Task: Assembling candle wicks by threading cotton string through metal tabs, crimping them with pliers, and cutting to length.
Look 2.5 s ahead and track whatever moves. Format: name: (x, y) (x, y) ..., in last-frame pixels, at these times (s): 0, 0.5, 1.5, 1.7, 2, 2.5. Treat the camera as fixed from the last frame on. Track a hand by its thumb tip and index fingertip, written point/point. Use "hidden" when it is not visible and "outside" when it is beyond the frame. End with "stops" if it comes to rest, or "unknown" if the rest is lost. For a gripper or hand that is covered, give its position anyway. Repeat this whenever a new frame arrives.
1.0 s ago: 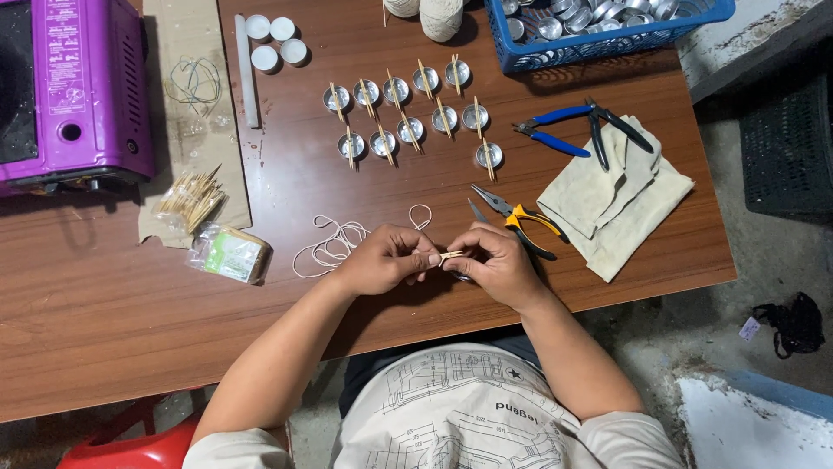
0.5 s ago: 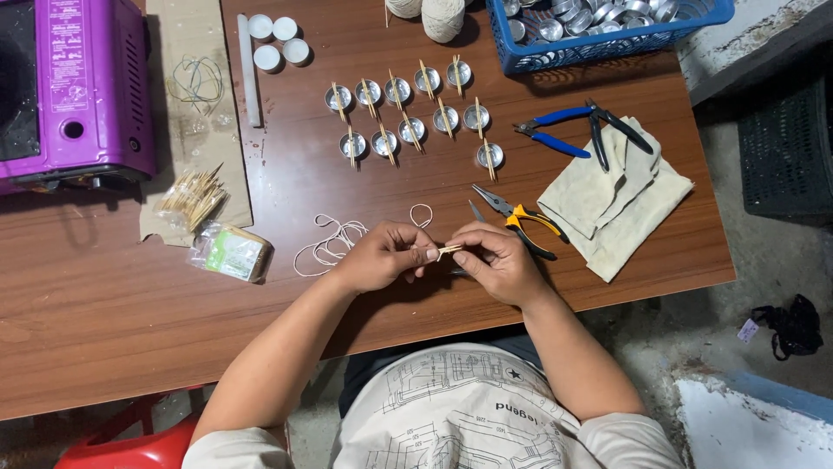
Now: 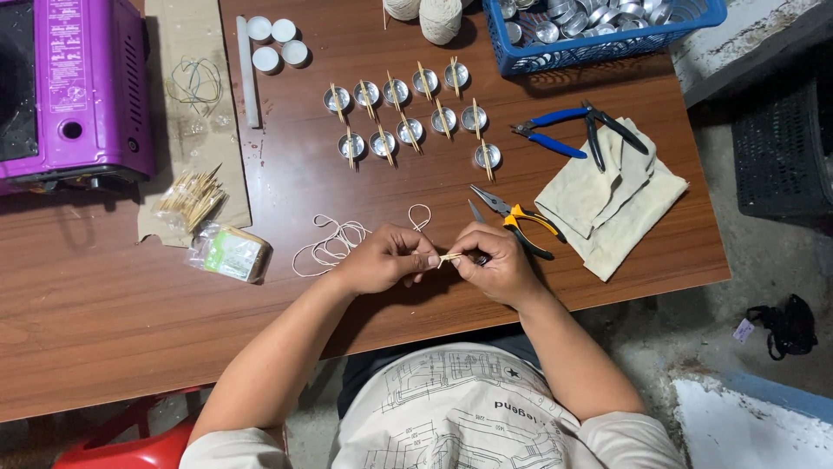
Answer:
left hand: (438, 262)/(433, 270) (442, 261)/(439, 266) (441, 263)/(449, 268) (451, 267)/(459, 264) (449, 271)/(455, 260) (452, 272)/(450, 252)
right hand: (449, 256)/(448, 256) (455, 256)/(451, 259) (455, 244)/(451, 246) (463, 237)/(461, 239) stops

